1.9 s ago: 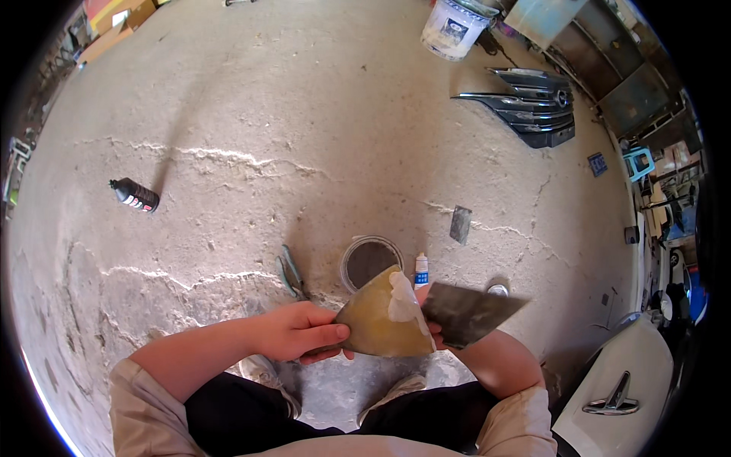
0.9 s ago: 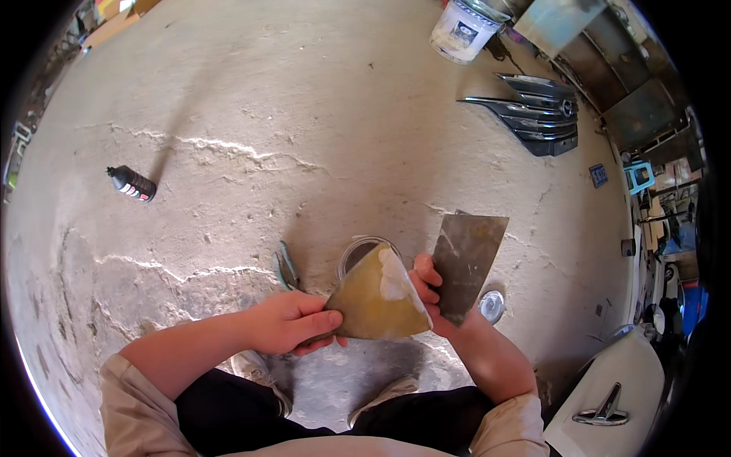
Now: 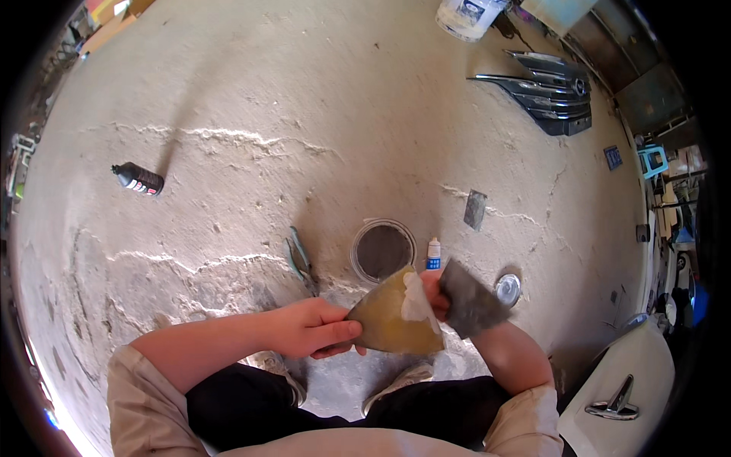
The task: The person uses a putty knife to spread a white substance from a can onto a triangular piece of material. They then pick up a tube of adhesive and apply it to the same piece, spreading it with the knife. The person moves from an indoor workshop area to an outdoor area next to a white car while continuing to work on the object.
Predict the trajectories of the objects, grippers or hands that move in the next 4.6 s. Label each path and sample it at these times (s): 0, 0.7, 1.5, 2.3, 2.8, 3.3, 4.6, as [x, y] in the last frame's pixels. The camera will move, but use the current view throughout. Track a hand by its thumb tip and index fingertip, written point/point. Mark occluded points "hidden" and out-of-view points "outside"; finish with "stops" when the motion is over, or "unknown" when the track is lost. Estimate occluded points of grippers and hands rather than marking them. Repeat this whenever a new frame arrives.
yellowish triangular putty knife: [391, 318] [402, 326] [402, 329] [401, 316] [391, 326] [398, 315] [376, 275]
large gray metal scraper blade: [471, 299] [478, 315] [485, 325] [479, 318] [445, 347] [472, 275] [450, 224]
left hand: [360, 328]/[358, 356] [365, 331]/[354, 358] [365, 332]/[354, 358] [371, 326]/[360, 356] [365, 334]/[351, 356] [366, 326]/[350, 352] [349, 287]/[350, 319]
right hand: [442, 277]/[429, 306] [427, 273]/[420, 308] [434, 300]/[401, 317] [427, 278]/[414, 292] [423, 319]/[410, 322] [441, 266]/[443, 292] [455, 221]/[437, 226]

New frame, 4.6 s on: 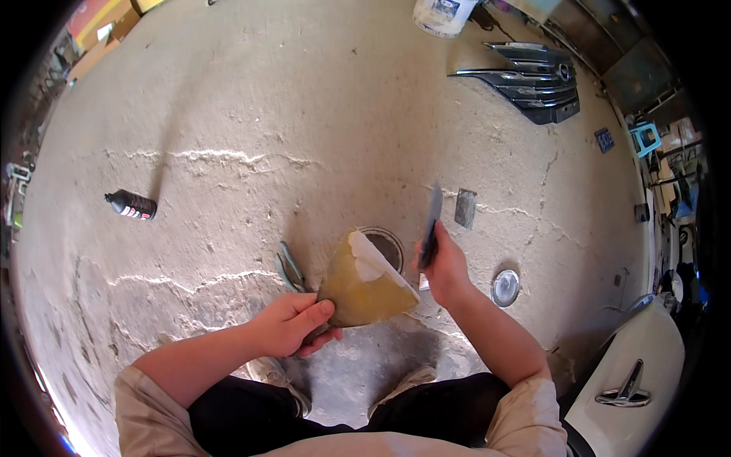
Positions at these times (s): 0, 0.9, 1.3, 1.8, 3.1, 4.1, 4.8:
yellowish triangular putty knife: [356, 287] [348, 279] [372, 315] [386, 325] [279, 301] [333, 314] [357, 300]
large gray metal scraper blade: [432, 226] [423, 222] [480, 276] [454, 322] [367, 262] [390, 292] [458, 239]
left hand: [329, 301]/[335, 332] [325, 296]/[327, 320] [344, 327]/[342, 351] [357, 336]/[346, 361] [281, 370]/[264, 369] [317, 318]/[297, 338] [332, 308]/[318, 333]
right hand: [437, 223]/[419, 230] [430, 247]/[448, 211] [452, 253]/[429, 207] [421, 290]/[397, 228] [400, 275]/[384, 246] [412, 288]/[391, 263] [442, 274]/[445, 243]

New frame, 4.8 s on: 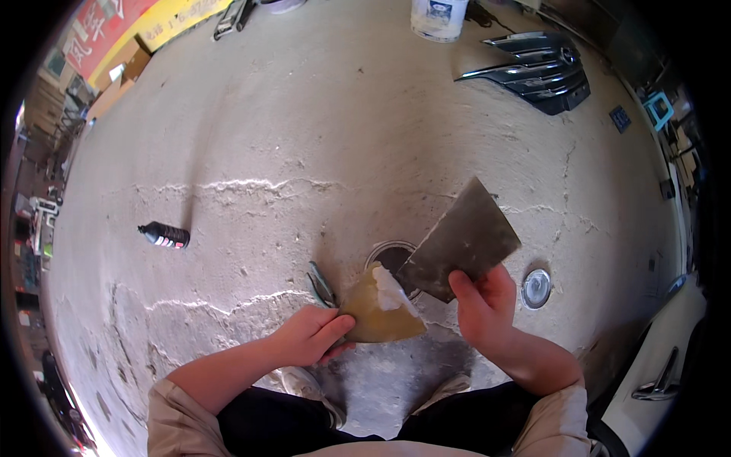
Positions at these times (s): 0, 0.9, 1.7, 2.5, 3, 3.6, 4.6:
yellowish triangular putty knife: [375, 311] [350, 296] [373, 295] [366, 290] [369, 293] [353, 289] [216, 240]
large gray metal scraper blade: [464, 243] [449, 257] [469, 271] [447, 298] [454, 302] [437, 318] [270, 271]
left hand: [350, 319]/[340, 344] [327, 306]/[327, 330] [347, 308]/[337, 335] [342, 302]/[337, 326] [346, 307]/[335, 334] [330, 305]/[324, 327] [260, 290]/[243, 268]
right hand: [451, 280]/[451, 249] [444, 295]/[432, 277] [445, 301]/[439, 275] [428, 311]/[415, 289] [428, 314]/[416, 298] [434, 300]/[424, 283] [327, 327]/[334, 300]

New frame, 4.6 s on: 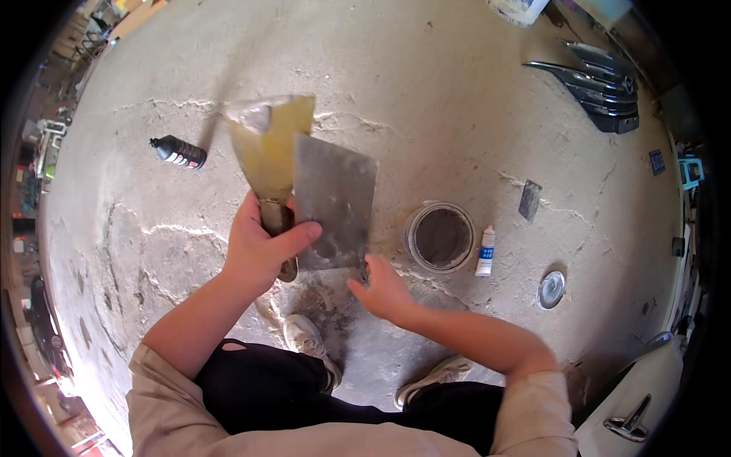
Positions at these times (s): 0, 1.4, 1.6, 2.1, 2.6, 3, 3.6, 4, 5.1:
yellowish triangular putty knife: [270, 154] hidden [247, 168] [279, 212] [296, 222] [309, 213] [305, 287] [355, 352] hidden
large gray metal scraper blade: [333, 206] [260, 218] [287, 243] [341, 298] [367, 298] [378, 288] [376, 327] [414, 388] hidden
round metal can lid: [553, 288] [553, 288] [553, 288] [549, 248] [446, 237] [454, 232] stops
white and blue tube: [485, 252] [485, 252] [485, 252] [485, 252] [485, 252] [485, 252] [492, 248] [523, 367] hidden
left hand: [317, 227]/[295, 195] [245, 272]/[242, 233] [275, 294]/[270, 250] [345, 325]/[298, 244] [365, 333]/[322, 258] [371, 320]/[333, 250] [354, 351]/[325, 290] [402, 415]/[377, 387] unknown
right hand: [357, 279]/[369, 251] [527, 307]/[537, 260] [531, 308]/[540, 267] [530, 270]/[561, 235] [444, 280]/[465, 244] [421, 275]/[435, 220] [483, 254]/[497, 245] [524, 364]/[527, 351] unknown

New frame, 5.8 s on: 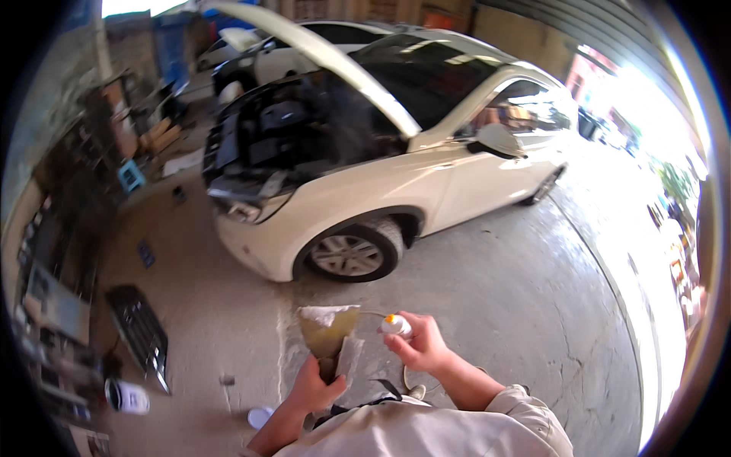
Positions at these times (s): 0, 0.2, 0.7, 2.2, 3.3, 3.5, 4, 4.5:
yellowish triangular putty knife: [327, 332] [386, 309] [511, 283] [568, 239] [558, 244] [555, 246] [539, 233] [523, 285]
large gray metal scraper blade: [349, 359] [405, 342] [515, 315] [568, 248] [557, 252] [555, 252] [548, 252] [543, 304]
white and blue tube: [397, 326] [501, 313] [580, 307] [595, 212] [586, 208] [584, 208] [577, 244] [546, 321]
left hand: [341, 379]/[328, 346] [406, 358]/[392, 327] [514, 323]/[507, 299] [564, 251]/[564, 245] [551, 255]/[551, 248] [549, 255]/[549, 248] [548, 258]/[540, 248] [550, 308]/[527, 299]
right hand: [383, 341]/[388, 335] [471, 325]/[471, 326] [550, 318]/[546, 322] [582, 238]/[582, 245] [573, 235]/[575, 242] [571, 236]/[573, 244] [559, 274]/[562, 281] [532, 342]/[532, 341]

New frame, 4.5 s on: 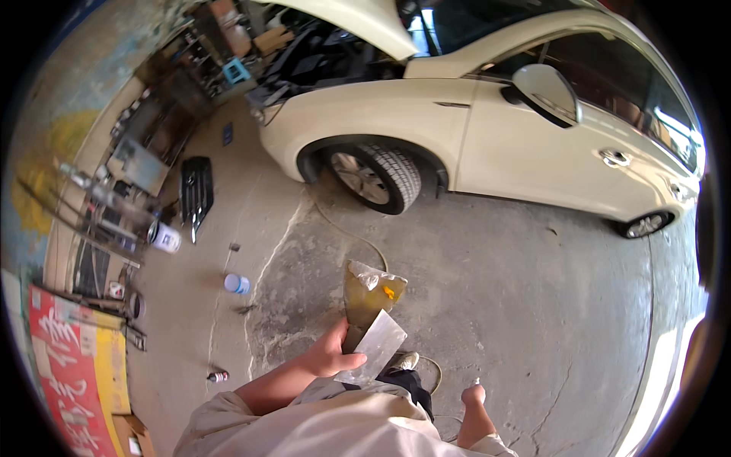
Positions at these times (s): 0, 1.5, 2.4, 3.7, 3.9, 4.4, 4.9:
yellowish triangular putty knife: [369, 295] [230, 324] [435, 201] [666, 273] [674, 284] [681, 308] [695, 295]
large gray metal scraper blade: [376, 346] [237, 329] [464, 285] [669, 327] [685, 324] hidden hidden
white and blue tube: [477, 384] [193, 274] hidden hidden hidden hidden hidden
left hand: [364, 358]/[370, 319] [235, 333]/[234, 332] [426, 258]/[437, 233] [662, 271]/[659, 279] [671, 279]/[668, 286] [682, 297]/[678, 307] [694, 286]/[692, 295]
right hand: [467, 389]/[470, 389] [308, 315]/[312, 313] [485, 284]/[490, 275] [663, 334]/[669, 333] [678, 337]/[685, 332] unknown

